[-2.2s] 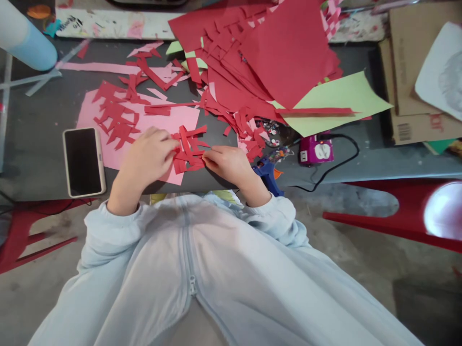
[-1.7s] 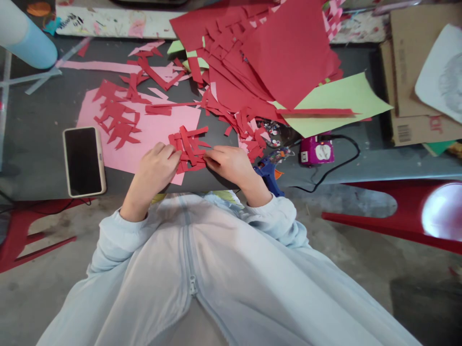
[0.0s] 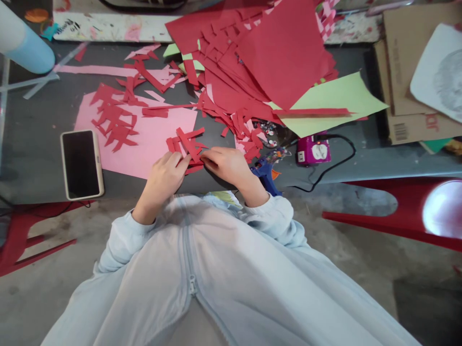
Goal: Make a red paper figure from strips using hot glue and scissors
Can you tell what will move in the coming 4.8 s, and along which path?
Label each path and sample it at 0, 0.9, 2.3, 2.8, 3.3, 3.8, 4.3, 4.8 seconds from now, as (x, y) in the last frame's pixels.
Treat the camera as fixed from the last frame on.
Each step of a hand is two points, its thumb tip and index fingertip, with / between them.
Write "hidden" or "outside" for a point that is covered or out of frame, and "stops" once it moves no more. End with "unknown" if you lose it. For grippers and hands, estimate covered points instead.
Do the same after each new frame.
woven red paper strip figure: (188, 149) (188, 150) (185, 152) (184, 155) (184, 155) (181, 154) stops
left hand: (184, 164)/(189, 161) (172, 157)/(184, 153) (170, 160)/(184, 151) (168, 164)/(176, 154) (176, 168)/(174, 161) (167, 163)/(167, 165) (164, 164)/(164, 165) (163, 159)/(165, 159)
right hand: (204, 158)/(203, 160) (203, 159)/(203, 160) (197, 169)/(196, 173) (191, 162)/(199, 170) (183, 159)/(184, 164) (177, 178)/(179, 168) (181, 169)/(184, 172) (183, 172)/(191, 174)

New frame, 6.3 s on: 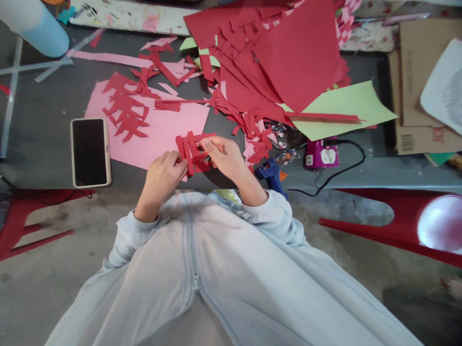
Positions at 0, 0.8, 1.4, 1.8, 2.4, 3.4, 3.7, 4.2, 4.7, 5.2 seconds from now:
woven red paper strip figure: (192, 152) (191, 151) (192, 150) (192, 149) (192, 149) (192, 152) (193, 151) (190, 151) (187, 122) (179, 108)
left hand: (188, 165)/(184, 167) (198, 185)/(204, 173) (197, 182)/(205, 171) (198, 181)/(206, 171) (197, 181)/(206, 170) (181, 152)/(178, 140) (186, 150)/(178, 136) (183, 149)/(181, 139) (196, 123)/(186, 132) (188, 108)/(184, 113)
right hand: (199, 143)/(199, 150) (204, 154)/(202, 145) (206, 156)/(206, 150) (210, 156)/(207, 155) (209, 146)/(208, 146) (209, 142)/(207, 144) (207, 137)/(203, 136) (193, 131)/(191, 135) (197, 99)/(194, 107) (189, 102)/(192, 89)

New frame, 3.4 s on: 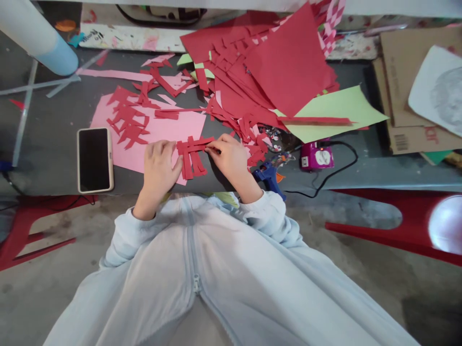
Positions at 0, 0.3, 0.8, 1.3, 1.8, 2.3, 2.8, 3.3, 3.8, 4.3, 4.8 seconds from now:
woven red paper strip figure: (191, 157) (192, 156) (189, 157) (185, 129) (177, 116) (175, 116) (175, 116) (179, 118) (180, 120) (171, 106) (174, 102)
left hand: (180, 157)/(178, 146) (185, 156)/(178, 143) (182, 155)/(181, 145) (194, 129)/(185, 138) (185, 116)/(183, 121) (182, 114)/(183, 118) (181, 114)/(182, 120) (189, 122)/(185, 127) (192, 121)/(187, 126) (166, 98)/(164, 105) (170, 100)/(167, 108)
right hand: (207, 147)/(205, 149) (205, 143)/(201, 142) (192, 137)/(190, 141) (194, 108)/(192, 116) (187, 111)/(189, 99) (188, 110)/(190, 103) (193, 95)/(195, 103) (185, 108)/(190, 112) (186, 105)/(190, 111) (184, 100)/(186, 99) (177, 118)/(181, 127)

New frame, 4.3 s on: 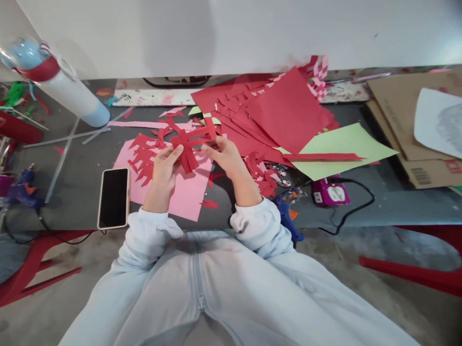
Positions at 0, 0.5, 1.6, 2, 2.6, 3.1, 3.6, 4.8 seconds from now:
woven red paper strip figure: (188, 151) (190, 147) (204, 153) (201, 156) (197, 155) (195, 154) (192, 154) (196, 156)
left hand: (184, 146)/(181, 150) (187, 147)/(183, 152) (202, 156)/(199, 159) (206, 161)/(203, 163) (203, 157)/(200, 156) (201, 156)/(197, 157) (198, 156)/(193, 158) (202, 158)/(198, 161)
right hand: (199, 147)/(200, 143) (192, 160)/(195, 166) (206, 139)/(213, 147) (200, 143)/(203, 149) (207, 137)/(206, 143) (207, 140)/(211, 149) (213, 140)/(219, 143) (207, 143)/(211, 151)

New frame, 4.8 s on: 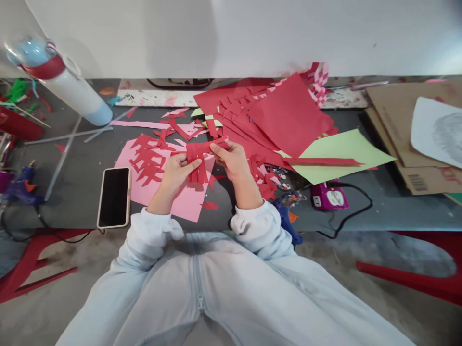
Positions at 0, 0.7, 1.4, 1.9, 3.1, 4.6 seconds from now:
woven red paper strip figure: (199, 157) (204, 156) (203, 158) (204, 158) (206, 162) (202, 162)
right hand: (210, 144)/(213, 152) (206, 145)/(213, 154) (202, 147)/(205, 149) (204, 146)/(213, 156) (203, 150)/(203, 151) (204, 147)/(213, 157)

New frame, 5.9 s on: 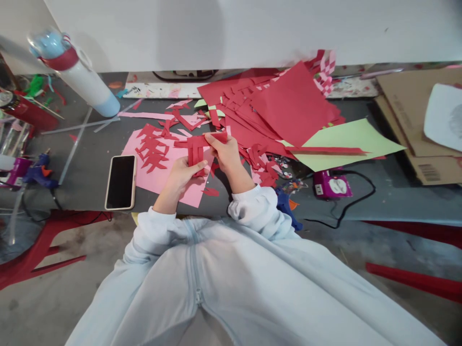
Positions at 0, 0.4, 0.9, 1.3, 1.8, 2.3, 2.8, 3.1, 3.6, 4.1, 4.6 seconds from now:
woven red paper strip figure: (198, 150) (197, 149) (197, 151) (197, 162) (200, 166) (201, 164) (198, 166) stops
short red paper strip: (167, 126) (167, 126) (167, 126) (167, 126) (167, 126) (167, 126) (167, 126) (167, 126) (173, 129) (182, 133) (195, 138)
left hand: (212, 159)/(202, 163) (209, 155)/(200, 164) (208, 164)/(204, 171) (211, 185)/(203, 193) (191, 182)/(193, 183) (196, 178)/(199, 174) (181, 151)/(181, 151) (185, 138)/(186, 142) (178, 123)/(183, 115) (175, 119)/(180, 115) (191, 132)/(197, 129)
right hand: (205, 133)/(204, 136) (205, 133)/(204, 137) (204, 133)/(203, 136) (198, 149)/(202, 149) (210, 137)/(214, 131) (205, 156)/(207, 162) (205, 148)/(205, 155) (206, 147)/(206, 152) (204, 147)/(203, 152) (205, 147)/(204, 153) (206, 136)/(198, 148)

